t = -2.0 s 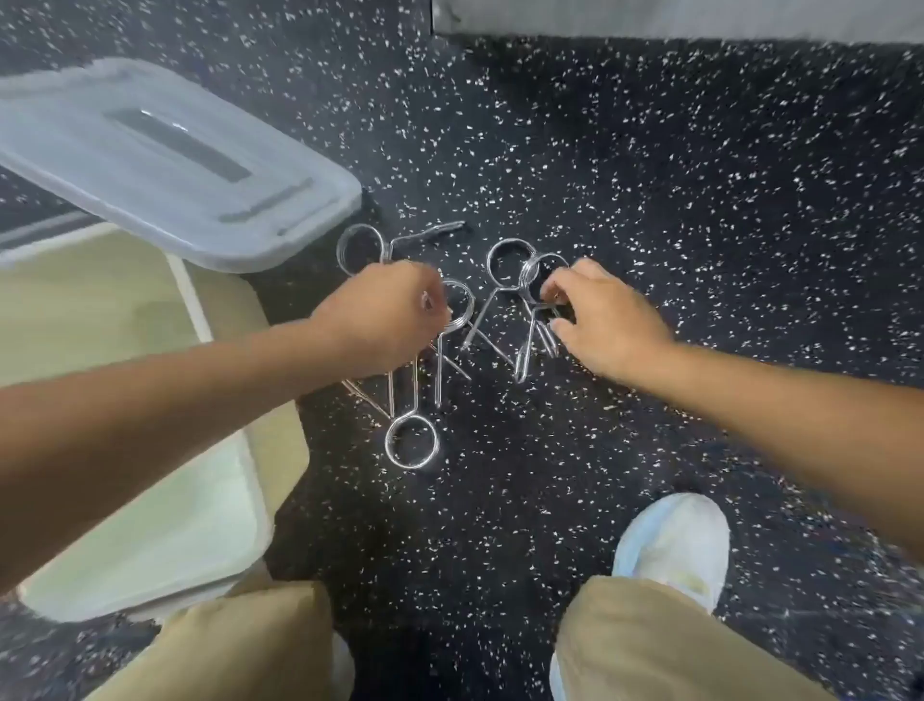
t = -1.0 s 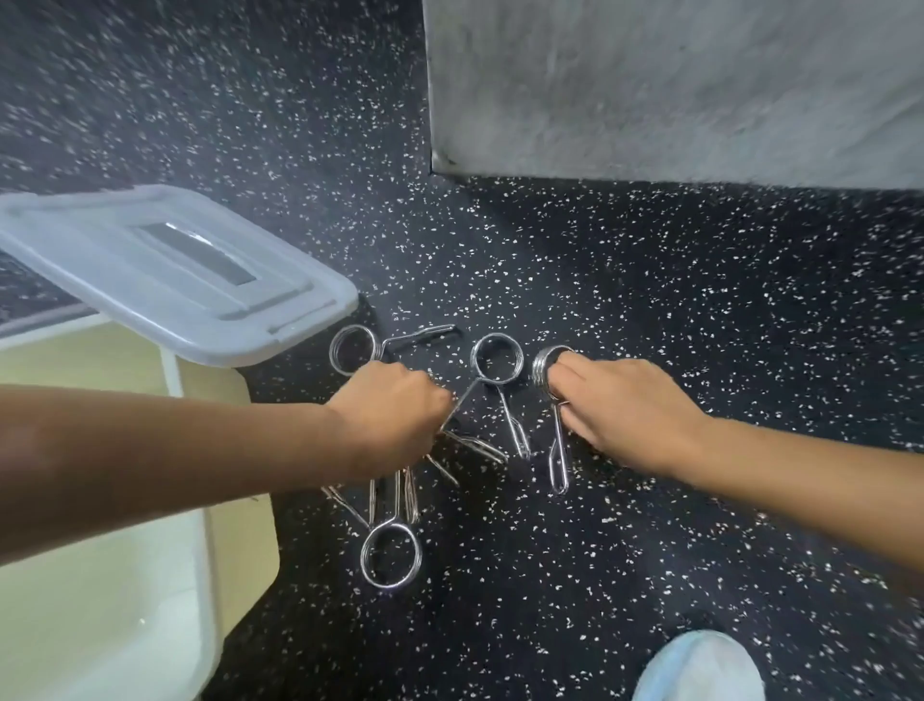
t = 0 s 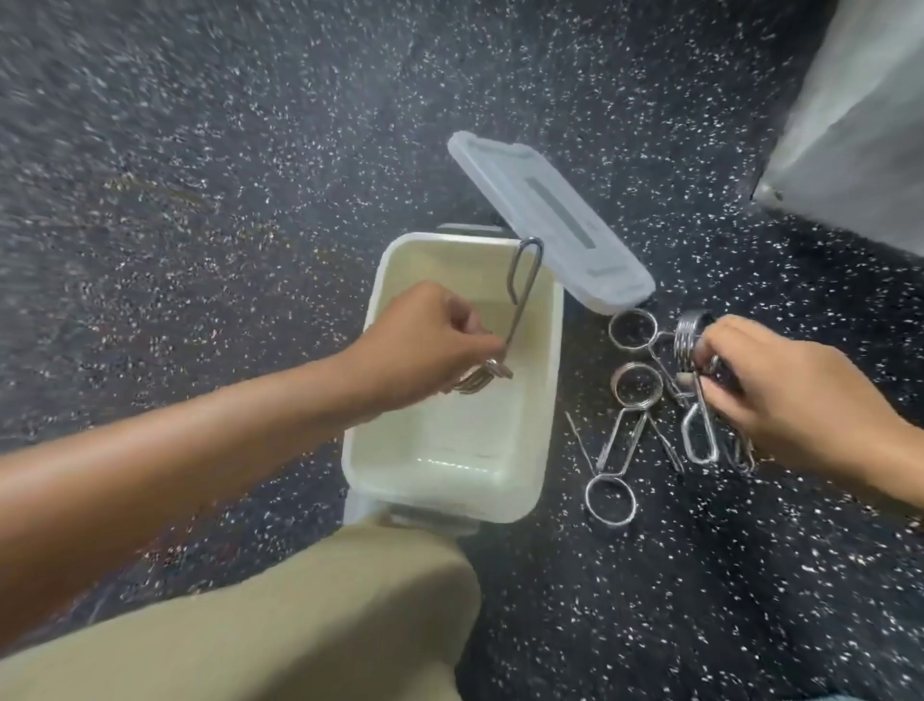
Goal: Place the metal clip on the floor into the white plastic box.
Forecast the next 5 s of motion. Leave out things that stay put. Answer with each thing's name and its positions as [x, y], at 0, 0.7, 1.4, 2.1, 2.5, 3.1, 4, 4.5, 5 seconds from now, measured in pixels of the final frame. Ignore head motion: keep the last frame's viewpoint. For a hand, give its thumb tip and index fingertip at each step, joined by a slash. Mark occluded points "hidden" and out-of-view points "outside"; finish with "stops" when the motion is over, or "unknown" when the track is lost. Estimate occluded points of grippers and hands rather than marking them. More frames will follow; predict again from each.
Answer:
metal spring clip: [498, 347] [470, 419] [459, 427] stops
metal spring clip: [696, 376] [569, 341] [459, 320] [442, 344] [464, 343] stops
metal spring clip: [606, 474] [606, 474] [606, 474] [606, 474] [606, 474] [606, 474] [609, 480] [663, 496] [603, 430]
metal spring clip: [653, 335] [653, 335] [653, 335] [653, 335] [653, 335] [653, 335] [644, 337] [656, 341] [687, 313]
left hand: [497, 346]/[470, 367] [437, 412]/[447, 408] [454, 399]/[427, 424] [446, 377]/[428, 418] [475, 368]/[456, 408] [658, 457]/[622, 484] [596, 516]/[610, 541] [621, 531]/[622, 567] [546, 441]/[523, 477]
right hand: [691, 385]/[711, 376] [563, 344]/[572, 335] [481, 303]/[468, 304] [453, 332]/[449, 328] [479, 295]/[456, 298] [712, 300]/[705, 296] [670, 344]/[644, 331] [685, 347]/[664, 349] [716, 319]/[680, 311]

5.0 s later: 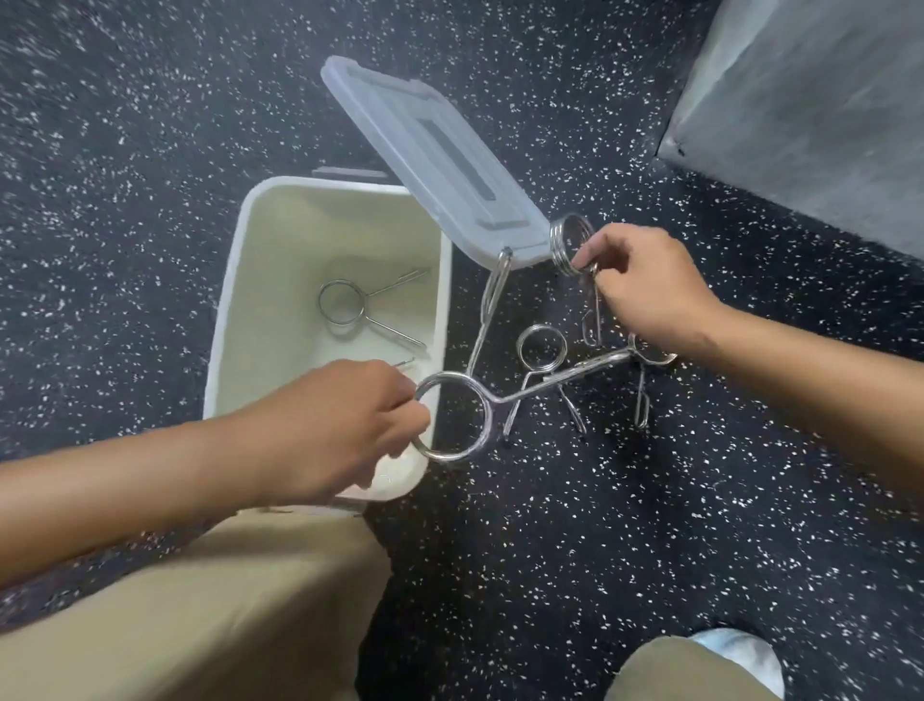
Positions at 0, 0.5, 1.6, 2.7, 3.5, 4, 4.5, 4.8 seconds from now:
metal spring clip: [484, 393] [331, 378] [352, 395] [362, 386] stops
metal spring clip: [582, 267] [550, 281] [449, 248] [354, 299] [361, 304] stops
left hand: [419, 409]/[392, 450] [252, 367]/[235, 385] [341, 364]/[315, 378] [301, 341]/[262, 347] [375, 355]/[341, 356] [532, 351]/[506, 345] [545, 421]/[524, 390] [553, 421]/[518, 388]
right hand: [610, 274]/[574, 265] [564, 301]/[537, 291] [420, 224]/[435, 248] [354, 275]/[352, 257] [451, 234]/[446, 251] [649, 298]/[645, 304] [628, 365]/[630, 372] [618, 379]/[643, 386]

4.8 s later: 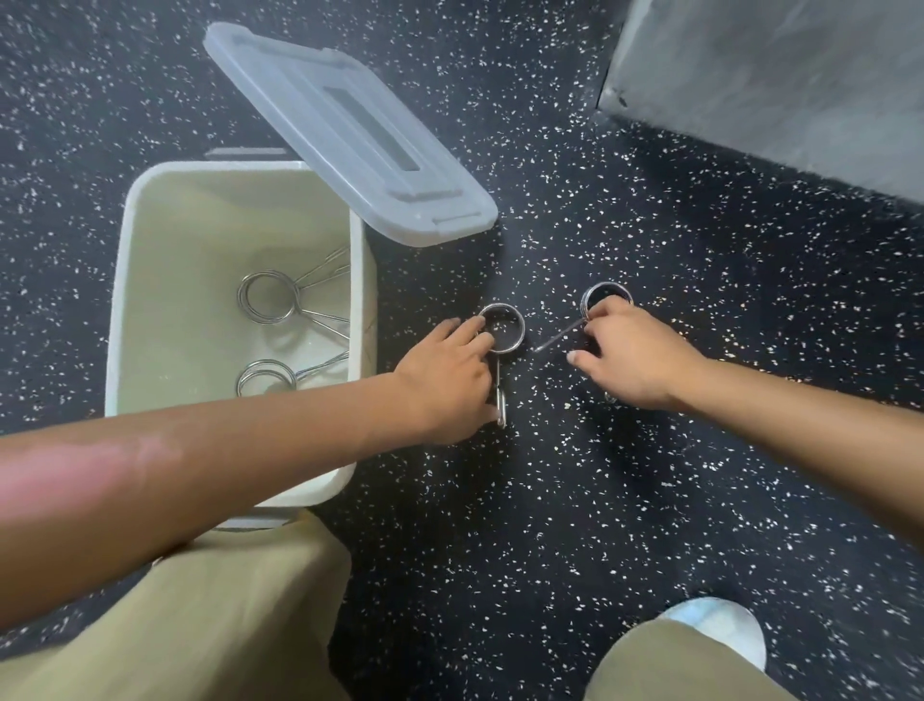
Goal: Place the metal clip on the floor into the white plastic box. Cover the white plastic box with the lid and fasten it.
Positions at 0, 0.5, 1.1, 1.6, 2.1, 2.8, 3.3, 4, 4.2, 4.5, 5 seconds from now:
metal spring clip: [495, 351] [494, 334] [334, 297] [257, 367] [269, 387] [200, 378] stops
metal spring clip: [595, 315] [600, 301] [496, 261] [385, 252] [312, 241] [175, 263] [243, 297] [166, 288] stops
translucent gray lid with handle: [357, 134] [357, 134] [357, 134] [357, 134] [357, 134] [357, 134] [357, 134] [360, 134] [362, 140] [371, 143] [385, 159]
left hand: [503, 402]/[469, 370] [489, 368]/[470, 352] [297, 361]/[320, 340] [272, 414]/[273, 412] [312, 420]/[299, 401] [246, 399]/[249, 401] [204, 374]/[225, 380] [125, 311]/[161, 337] [132, 309]/[173, 333] [142, 303]/[175, 323] [108, 294]/[149, 317]
right hand: [570, 351]/[600, 356] [588, 332]/[602, 317] [497, 317]/[504, 272] [404, 320]/[422, 277] [345, 309]/[364, 266] [238, 288]/[274, 278] [312, 318]/[297, 312] [353, 104]/[393, 124] [346, 114]/[404, 164] [347, 114]/[416, 157] [352, 126]/[402, 146]

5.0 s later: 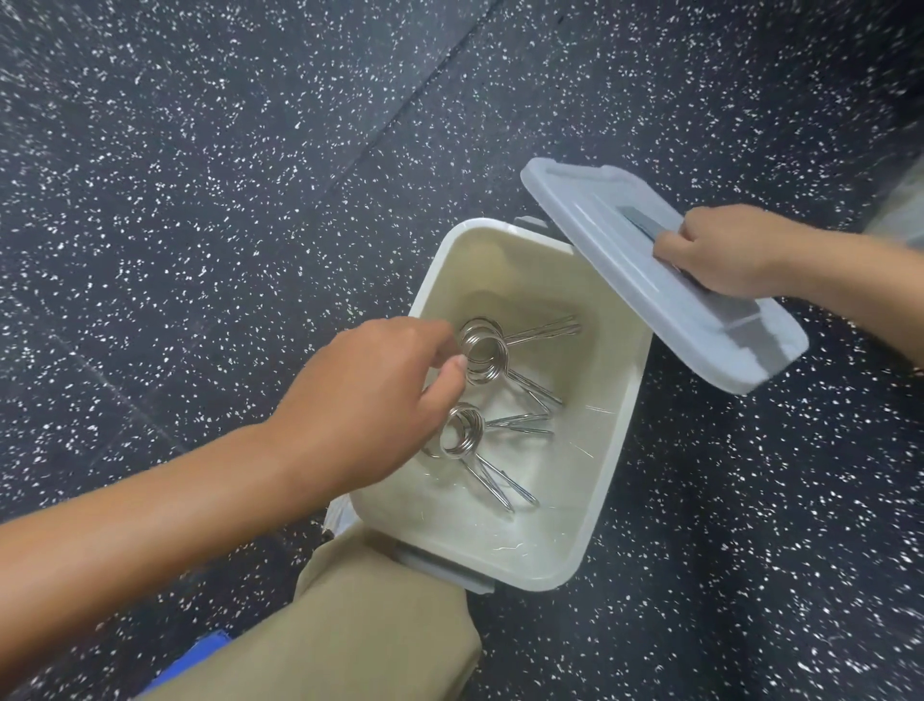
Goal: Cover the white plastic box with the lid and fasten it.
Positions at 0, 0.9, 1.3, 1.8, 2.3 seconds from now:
translucent gray lid with handle: [667, 272] [519, 385] [511, 394] [510, 392] [574, 401]
white plastic box: [505, 405] [505, 405] [505, 405] [506, 414] [566, 419]
left hand: [465, 351]/[459, 367] [407, 341]/[400, 346] [428, 450]/[423, 357] [409, 597]/[488, 439] [444, 533]/[531, 447]
right hand: [656, 236]/[704, 273] [511, 367]/[559, 403] [479, 413]/[525, 444] [557, 277]/[591, 243] [668, 287]/[688, 271]

